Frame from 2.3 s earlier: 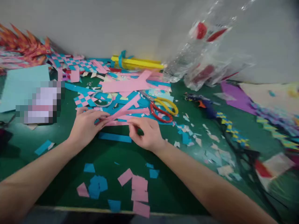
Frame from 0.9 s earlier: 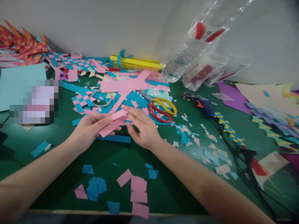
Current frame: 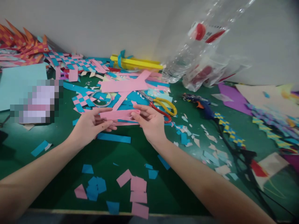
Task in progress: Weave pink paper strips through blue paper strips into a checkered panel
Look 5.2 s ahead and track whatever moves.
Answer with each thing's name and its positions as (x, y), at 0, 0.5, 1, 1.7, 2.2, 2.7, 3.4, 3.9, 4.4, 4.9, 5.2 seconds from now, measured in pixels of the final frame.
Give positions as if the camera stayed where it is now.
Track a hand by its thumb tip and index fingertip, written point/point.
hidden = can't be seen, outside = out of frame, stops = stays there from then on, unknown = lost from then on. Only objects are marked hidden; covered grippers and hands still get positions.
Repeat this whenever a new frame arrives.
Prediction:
pink paper strip: (119, 115) (120, 115) (119, 115) (117, 116) (118, 116) (120, 116) (121, 131) stops
pink paper strip: (118, 105) (118, 105) (118, 105) (118, 105) (118, 105) (118, 105) (112, 108) (127, 106) (116, 123) (117, 116) (118, 119)
left hand: (116, 121)/(113, 110) (112, 116)/(113, 119) (107, 112)/(108, 112) (105, 112)/(107, 116) (104, 111)/(107, 114) (102, 115)/(103, 116) (104, 118)/(104, 120) (113, 119)/(115, 122) (111, 112)/(121, 120) (115, 122)/(115, 123) (115, 124)/(117, 123)
right hand: (131, 113)/(132, 107) (128, 117)/(133, 113) (126, 119)/(128, 112) (126, 119)/(128, 117) (129, 115)/(129, 115) (136, 114)/(136, 114) (133, 119)/(129, 121) (128, 129)/(120, 118) (127, 127)/(119, 113) (128, 127)/(133, 118) (125, 122)/(131, 111)

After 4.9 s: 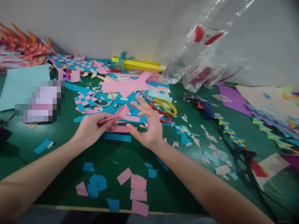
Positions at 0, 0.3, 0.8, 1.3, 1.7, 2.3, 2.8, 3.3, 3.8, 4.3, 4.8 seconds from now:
pink paper strip: (118, 115) (119, 118) (120, 117) (121, 117) (122, 116) (121, 116) (121, 111) (133, 102) stops
left hand: (116, 121)/(116, 122) (116, 123)/(118, 122) (114, 121)/(116, 119) (114, 119)/(114, 121) (111, 116)/(112, 117) (109, 112)/(110, 114) (106, 110)/(109, 110) (112, 121)/(116, 118) (108, 119)/(113, 113) (109, 118)/(114, 117) (108, 116)/(111, 116)
right hand: (128, 125)/(133, 117) (126, 121)/(132, 110) (127, 118)/(130, 111) (130, 116)/(132, 114) (130, 118)/(131, 116) (131, 115)/(133, 115) (137, 109)/(136, 113) (131, 116)/(130, 113) (127, 119)/(125, 111) (136, 116)/(130, 110) (143, 110)/(148, 102)

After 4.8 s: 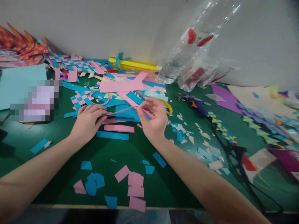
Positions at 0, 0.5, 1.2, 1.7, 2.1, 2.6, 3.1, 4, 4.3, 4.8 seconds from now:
pink paper strip: (121, 111) (117, 99) (117, 109) (126, 114) (121, 115) (120, 113) (120, 112) (130, 106) (126, 105) (126, 105)
left hand: (106, 115)/(108, 116) (110, 115)/(110, 119) (120, 128)/(123, 119) (114, 121)/(120, 120) (112, 116)/(114, 116) (110, 113)/(111, 113) (109, 113)/(110, 114) (108, 114)/(108, 106) (108, 119)/(111, 115) (106, 116)/(110, 112)
right hand: (139, 109)/(144, 100) (135, 114)/(137, 113) (125, 126)/(115, 119) (126, 118)/(128, 105) (128, 115)/(128, 113) (130, 113)/(131, 110) (130, 112)/(129, 112) (144, 102)/(144, 100) (130, 115)/(128, 111) (131, 116)/(127, 110)

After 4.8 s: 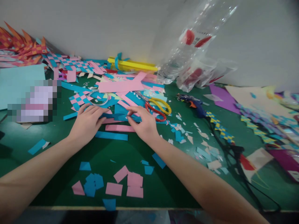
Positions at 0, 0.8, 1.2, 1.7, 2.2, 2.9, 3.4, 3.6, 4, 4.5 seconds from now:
blue paper strip: (119, 116) (119, 114) (113, 110) (105, 110) (117, 121) (118, 116) (118, 114) (118, 112) stops
left hand: (105, 116)/(109, 112) (115, 122)/(119, 124) (111, 118)/(113, 123) (111, 113)/(116, 118) (115, 123)/(118, 120) (111, 117)/(114, 117) (110, 115)/(113, 114) (108, 113)/(113, 114) (106, 112)/(111, 109) (105, 111)/(109, 110)
right hand: (130, 116)/(126, 110) (123, 128)/(115, 127) (117, 133)/(108, 123) (116, 138)/(108, 128) (122, 123)/(119, 123) (125, 117)/(125, 117) (125, 116)/(126, 116) (129, 113)/(128, 112) (129, 113)/(130, 113) (130, 112)/(127, 110)

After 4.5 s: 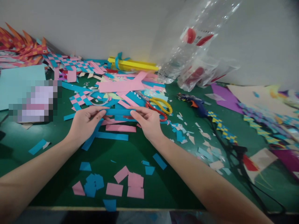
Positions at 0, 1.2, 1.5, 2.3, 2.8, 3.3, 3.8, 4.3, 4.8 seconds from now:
blue paper strip: (119, 112) (118, 113) (118, 113) (116, 112) (130, 100) (127, 112) (126, 118) (120, 115) (120, 115)
blue paper strip: (96, 131) (96, 131) (96, 131) (96, 131) (96, 131) (101, 115) (100, 111) (103, 106) (105, 105)
left hand: (105, 111)/(109, 110) (107, 113)/(109, 115) (108, 112)/(110, 115) (105, 112)/(107, 112) (102, 112)/(104, 107) (107, 118)/(106, 108) (100, 113)/(106, 109) (110, 120)/(112, 119) (106, 117)/(108, 120)
right hand: (130, 112)/(128, 110) (128, 112)/(127, 113) (128, 112)/(127, 112) (128, 113)/(126, 113) (146, 100)/(147, 101) (142, 108)/(140, 104) (125, 117)/(122, 119) (131, 112)/(127, 106) (127, 117)/(120, 118)

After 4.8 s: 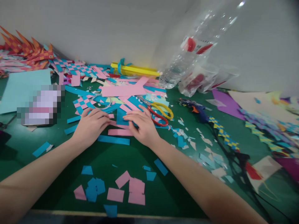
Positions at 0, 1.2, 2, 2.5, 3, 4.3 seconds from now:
blue paper strip: (109, 110) (108, 111) (120, 113) (131, 108) (117, 119) (120, 123)
left hand: (109, 121)/(111, 124) (98, 117)/(105, 112) (104, 118)/(116, 116) (115, 122)/(113, 111) (114, 114)/(118, 120) (114, 124)/(118, 112)
right hand: (129, 121)/(123, 122) (132, 120)/(126, 122) (119, 136)/(111, 125) (128, 123)/(130, 101) (126, 126)/(122, 113) (126, 124)/(126, 112)

